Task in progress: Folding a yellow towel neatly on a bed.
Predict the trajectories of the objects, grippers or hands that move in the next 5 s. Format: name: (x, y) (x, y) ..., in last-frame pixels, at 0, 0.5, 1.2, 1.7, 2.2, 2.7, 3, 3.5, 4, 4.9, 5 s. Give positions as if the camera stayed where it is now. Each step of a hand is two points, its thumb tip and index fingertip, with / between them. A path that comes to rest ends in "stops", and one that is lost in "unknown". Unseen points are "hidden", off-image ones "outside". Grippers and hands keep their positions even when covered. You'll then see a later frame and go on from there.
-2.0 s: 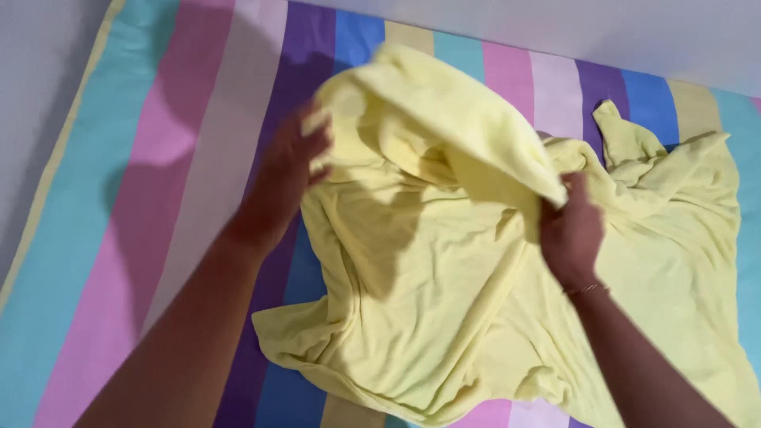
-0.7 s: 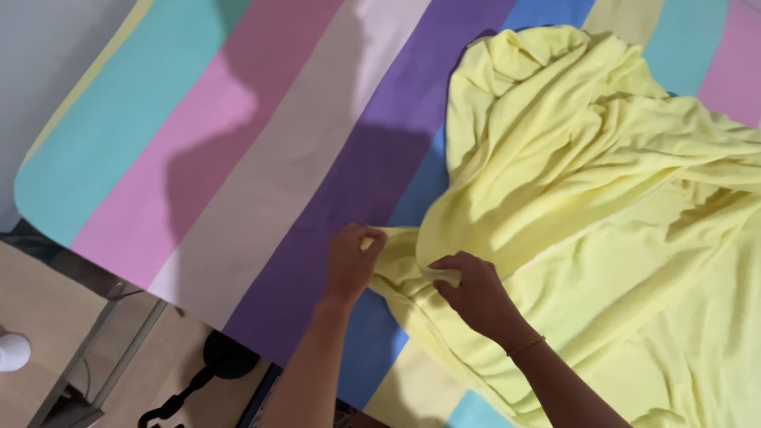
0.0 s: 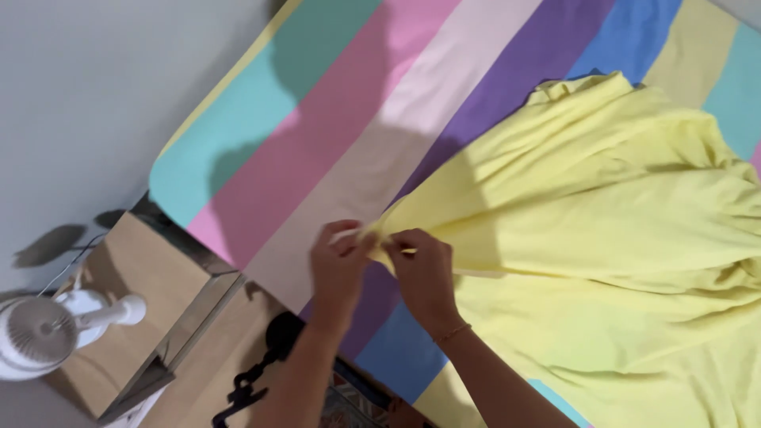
yellow towel: (618, 250) (615, 254) (633, 265) (627, 286) (599, 276) (602, 277) (614, 284) (594, 278) (578, 268) (627, 306) (663, 313)
left hand: (372, 234)/(358, 225) (378, 268)/(371, 257) (345, 301)/(346, 299) (288, 244)/(310, 242) (294, 243)/(311, 220) (214, 190)/(226, 170) (246, 196)/(265, 192) (394, 208)/(407, 201) (496, 230)/(495, 227) (572, 309)/(562, 300) (586, 305)/(587, 281)
right hand: (386, 239)/(391, 236) (411, 258)/(398, 241) (438, 234)/(435, 237) (369, 220)/(366, 197) (444, 276)/(437, 252) (506, 195)/(518, 164) (494, 287)/(515, 236) (553, 332)/(557, 325) (559, 302)/(554, 297) (708, 318)/(716, 302) (727, 312)/(749, 292)

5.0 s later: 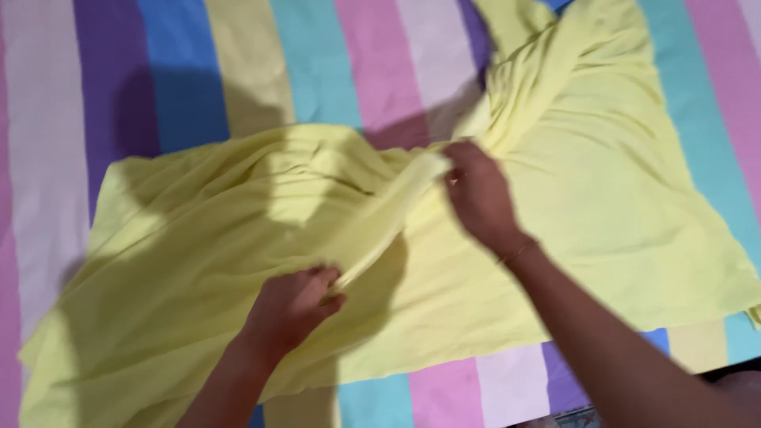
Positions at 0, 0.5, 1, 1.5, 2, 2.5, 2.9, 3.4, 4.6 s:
yellow towel: (398, 238) (431, 210) (424, 223) (436, 234) (454, 223) (469, 203) (486, 195) (560, 204) (540, 200)
left hand: (352, 287)/(339, 265) (379, 282)/(403, 253) (355, 300)/(382, 267) (407, 333)/(416, 317) (495, 273)/(477, 255) (491, 240)/(484, 230) (481, 233)/(475, 213) (649, 297)/(645, 280) (543, 292)/(553, 272)
right hand: (452, 178)/(445, 151) (473, 231)/(449, 211) (635, 157)/(636, 149) (542, 336)/(546, 325) (546, 316)/(546, 297) (577, 376)/(568, 372) (593, 315)/(584, 314) (649, 276)/(634, 271) (686, 291)/(697, 297)

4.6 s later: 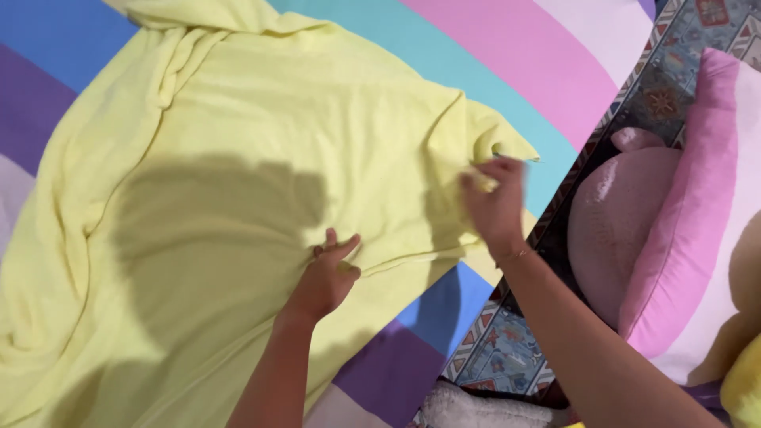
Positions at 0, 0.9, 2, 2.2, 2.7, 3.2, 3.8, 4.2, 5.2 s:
yellow towel: (232, 208) (193, 251) (141, 272) (118, 302) (126, 307) (196, 238) (237, 212) (222, 220) (206, 223)
left hand: (353, 273)/(355, 238) (336, 276)/(330, 276) (299, 283)/(306, 283) (290, 286)/(301, 282) (268, 291)/(304, 270) (383, 332)/(343, 273) (351, 293)/(335, 278) (309, 266)/(294, 252) (285, 311)/(277, 303)
right hand: (462, 169)/(476, 167) (360, 281)/(361, 291) (324, 271)/(338, 258) (297, 302)/(300, 252) (317, 283)/(328, 269) (630, 38)/(629, 42) (609, 92)/(604, 94) (561, 119)/(564, 123) (580, 126)/(582, 134)

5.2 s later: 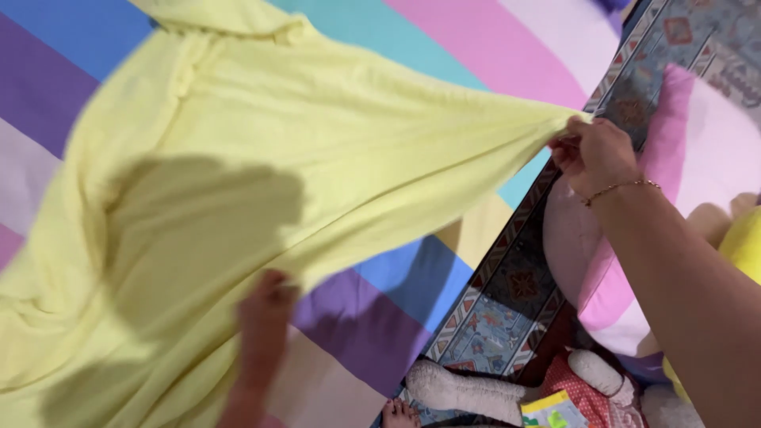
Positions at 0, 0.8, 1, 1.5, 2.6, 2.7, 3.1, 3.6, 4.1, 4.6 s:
yellow towel: (220, 202) (217, 228) (118, 311) (137, 307) (83, 332) (88, 288) outside outside (134, 270) (132, 246)
left hand: (291, 289)/(283, 282) outside outside outside outside unknown
right hand: (572, 117)/(574, 125) outside unknown

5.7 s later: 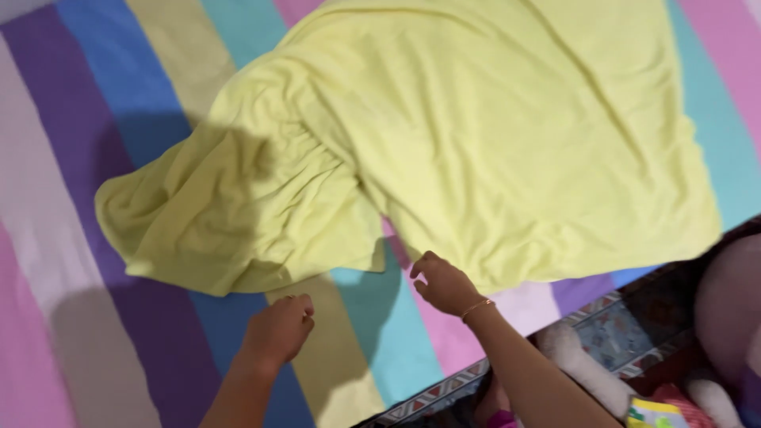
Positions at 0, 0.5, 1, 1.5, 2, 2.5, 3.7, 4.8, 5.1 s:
yellow towel: (428, 143) (428, 143) (402, 179) (399, 179) (392, 170) (380, 178) (366, 162) (298, 192) (305, 191)
left hand: (307, 321)/(306, 313) (340, 304)/(340, 300) (346, 302)/(347, 299) (348, 300)/(350, 305) (266, 279)/(276, 270) (262, 274)/(271, 269) (65, 275)/(61, 288) (58, 336)/(82, 334) (37, 349)/(52, 330)
right hand: (418, 284)/(415, 279) (413, 266)/(403, 251) (410, 275)/(405, 265) (385, 276)/(387, 274) (340, 274)/(339, 273) (330, 306)/(324, 304) (260, 322)/(264, 317) (89, 389)/(58, 364) (132, 348)/(144, 323)

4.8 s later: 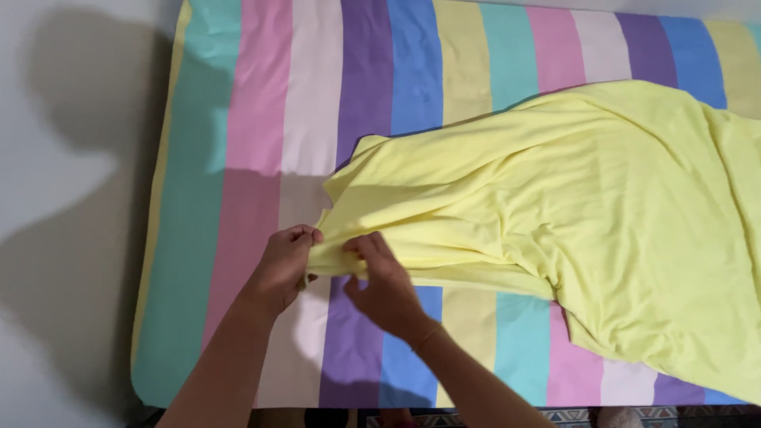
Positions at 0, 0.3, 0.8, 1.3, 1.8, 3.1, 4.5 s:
yellow towel: (565, 220) (559, 220) (559, 213) (556, 201) (553, 219) (556, 229) (643, 218)
left hand: (311, 234)/(322, 241) (313, 237)/(313, 229) (299, 236)/(305, 227) (301, 233)/(306, 226) (281, 228)/(284, 216) (324, 303)/(329, 254) (465, 260)/(477, 247)
right hand: (349, 281)/(346, 254) (364, 268)/(369, 255) (413, 263)/(419, 242) (401, 262)/(407, 243) (381, 252)/(387, 246) (403, 258)/(400, 255) (478, 231)/(466, 240)

